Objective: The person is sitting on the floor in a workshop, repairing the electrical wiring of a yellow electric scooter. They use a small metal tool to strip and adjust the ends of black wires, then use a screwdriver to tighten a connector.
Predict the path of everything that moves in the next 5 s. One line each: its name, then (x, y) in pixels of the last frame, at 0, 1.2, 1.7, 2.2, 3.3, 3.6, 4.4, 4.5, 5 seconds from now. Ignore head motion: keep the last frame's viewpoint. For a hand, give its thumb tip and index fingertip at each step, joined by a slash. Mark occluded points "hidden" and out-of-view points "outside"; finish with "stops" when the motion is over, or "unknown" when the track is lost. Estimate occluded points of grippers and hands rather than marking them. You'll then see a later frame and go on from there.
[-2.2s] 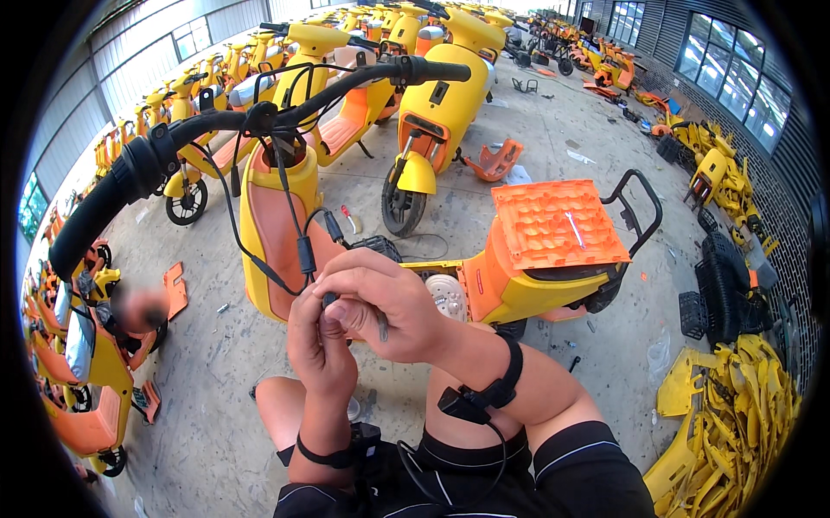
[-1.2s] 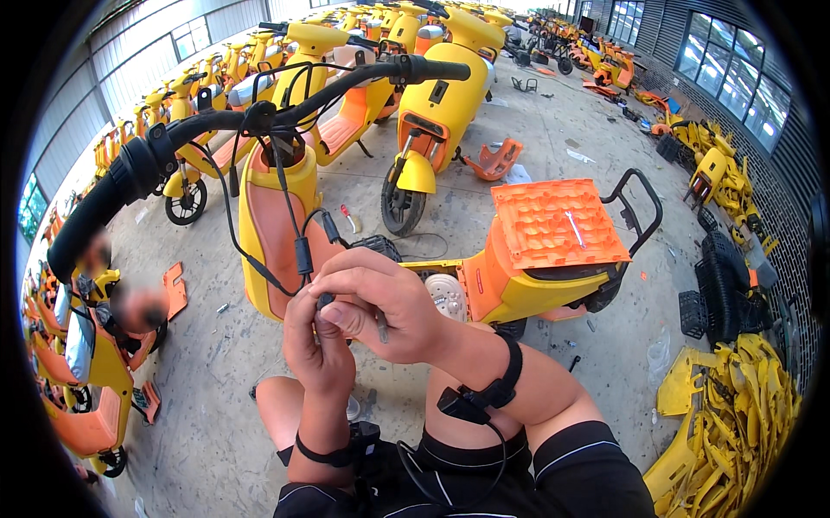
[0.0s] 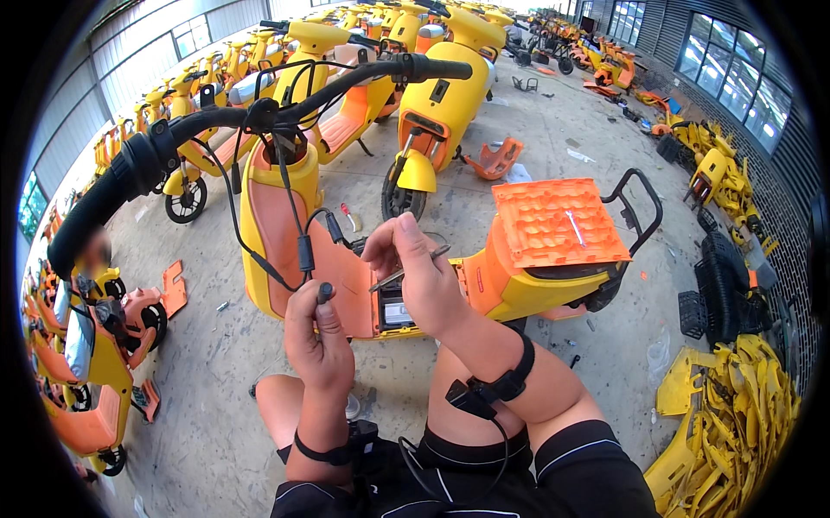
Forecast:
thin metal screwdriver bit: (407, 268) (384, 266) (379, 256) (375, 256) (379, 269) stops
right hand: (407, 218)/(368, 260) (345, 285)/(337, 266) (345, 283)/(338, 264) (345, 279)/(337, 266) (345, 286)/(330, 270) (343, 285)/(330, 268) (341, 285)/(333, 270) (341, 285)/(334, 269) (343, 288)/(337, 275)

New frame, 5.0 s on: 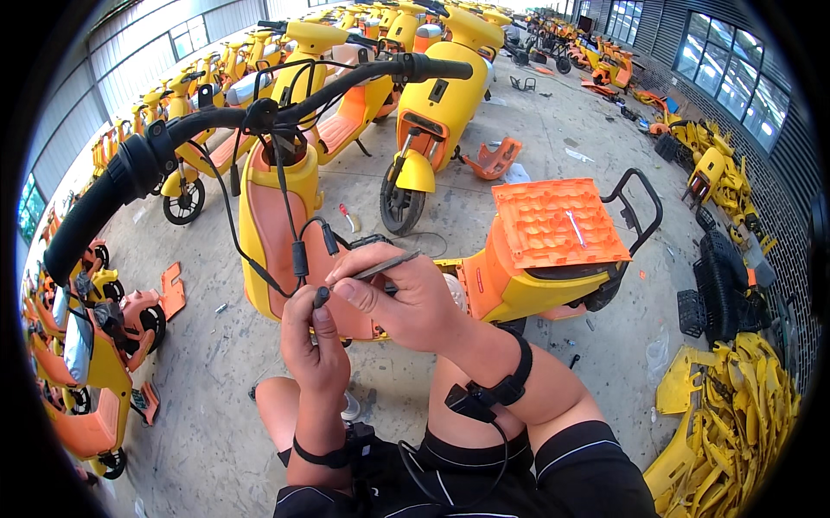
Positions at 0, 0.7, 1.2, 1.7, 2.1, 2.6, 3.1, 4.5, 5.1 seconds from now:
thin metal screwdriver bit: (375, 269) (374, 268) (380, 260) (382, 261) (379, 261) (382, 258) (376, 252) (379, 249) (380, 268)
left hand: (321, 305)/(323, 294) (322, 305)/(324, 294) (320, 306)/(322, 294) (317, 308)/(318, 291) (318, 308)/(319, 296) (318, 308)/(320, 294) (321, 307)/(321, 295) (323, 309)/(324, 293) (339, 308)/(327, 287)
right hand: (345, 292)/(339, 278) (347, 288)/(341, 276) (349, 281)/(344, 269) (350, 285)/(352, 276) (346, 281)/(349, 273) (350, 283)/(351, 274) (347, 289)/(350, 282) (363, 263)/(360, 250) (369, 280)/(361, 263)

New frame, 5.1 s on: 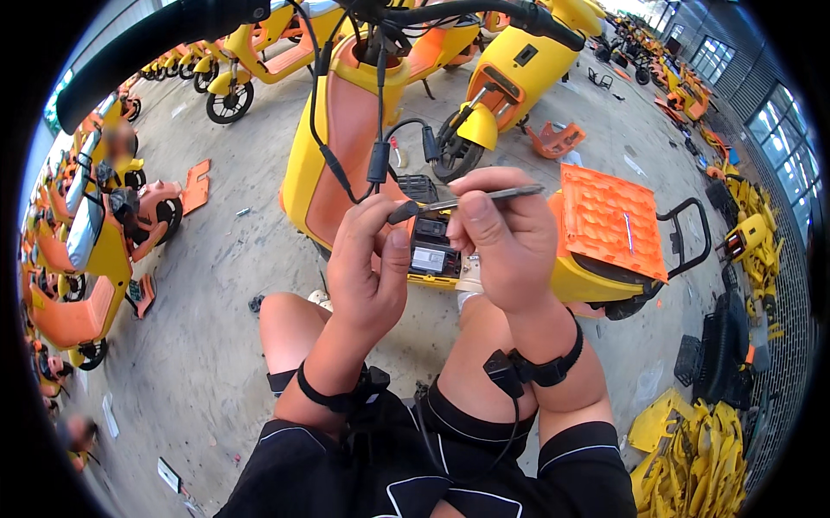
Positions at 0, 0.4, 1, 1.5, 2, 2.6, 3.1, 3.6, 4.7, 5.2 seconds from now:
thin metal screwdriver bit: (480, 197) (485, 206) (494, 221) (483, 241) (474, 250) stops
black cable with round connector: (403, 212) (401, 202) (408, 238) (405, 236) (402, 233) (401, 235) (394, 235) (402, 234) stops
left hand: (404, 231)/(397, 204) (420, 234)/(397, 192) (420, 245)/(416, 222) (412, 242)/(412, 226) (409, 238)/(408, 223) (407, 238)/(401, 219) (401, 237)/(399, 225) (409, 238)/(408, 224) (410, 233)/(405, 218) (405, 232)/(401, 215)
right hand: (466, 205)/(457, 186) (500, 202)/(470, 183) (471, 244)/(469, 205) (450, 257)/(454, 228) (438, 263)/(442, 236) (435, 264)/(439, 238) (433, 264)/(436, 235) (448, 263)/(443, 234) (442, 258)/(447, 229) (440, 259)/(445, 228)

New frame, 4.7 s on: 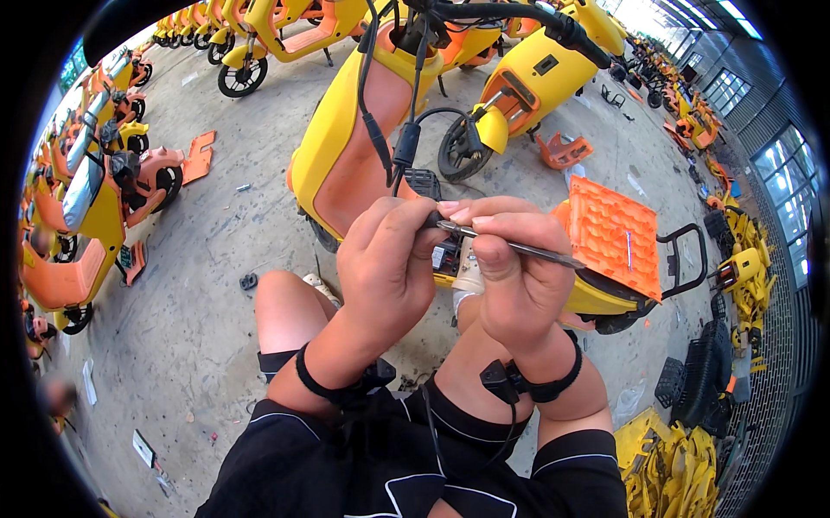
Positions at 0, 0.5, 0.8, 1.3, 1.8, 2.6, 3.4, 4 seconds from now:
thin metal screwdriver bit: (510, 243) (506, 245) (507, 248) (519, 251) (517, 260) (509, 259) stops
right hand: (474, 250)/(482, 222) (473, 251)/(480, 220) (484, 260)/(489, 221) (503, 259)/(498, 227) (484, 264)/(495, 235) (469, 266)/(480, 234) stops

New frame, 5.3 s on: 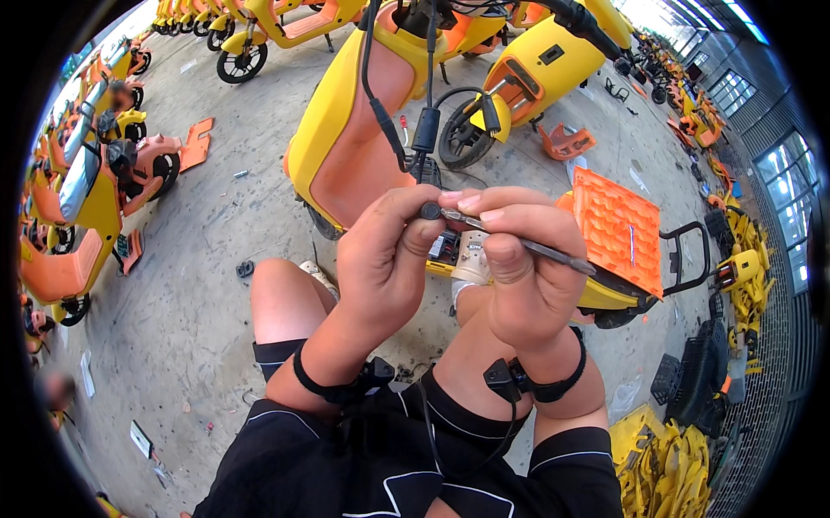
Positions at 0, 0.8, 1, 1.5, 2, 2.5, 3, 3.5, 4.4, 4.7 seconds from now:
thin metal screwdriver bit: (517, 241) (513, 243) (512, 243) (511, 244) (509, 244) (507, 246) (504, 247) (495, 250) stops

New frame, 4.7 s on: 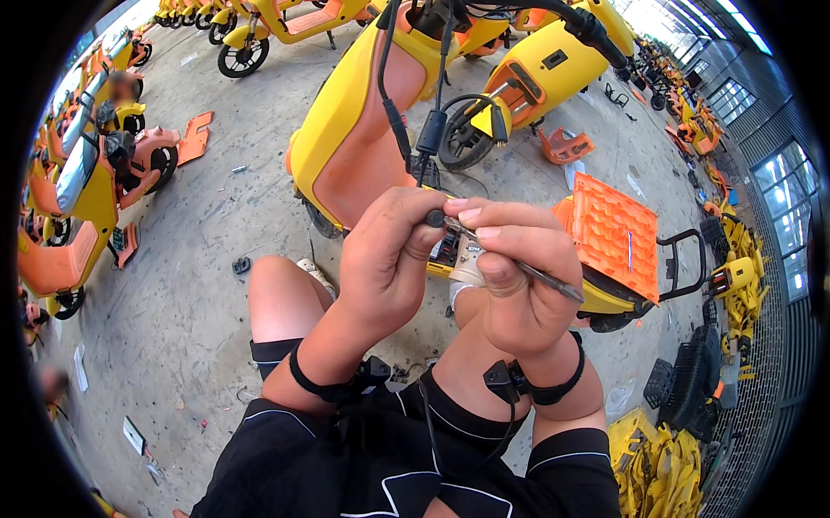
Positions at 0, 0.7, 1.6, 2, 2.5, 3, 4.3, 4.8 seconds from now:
thin metal screwdriver bit: (514, 259) (516, 263) (527, 252) (523, 257) (552, 238) (558, 261) (537, 267) (544, 249)
black cable with round connector: (434, 218) (443, 216) (443, 220) (443, 223) (446, 223) (446, 215) stops
left hand: (437, 224)/(445, 202) (444, 224)/(449, 203) (445, 226)/(455, 204) (446, 227)/(453, 204) (454, 228)/(459, 208) (451, 225)/(454, 201) (459, 222)/(465, 196) (449, 217)/(456, 196)
right hand: (471, 264)/(481, 235) (471, 265)/(488, 236) (496, 256)/(504, 230) (481, 262)/(496, 233) (538, 244)/(536, 211) (535, 271)/(535, 233) (506, 273)/(507, 244) (510, 254)/(511, 225)

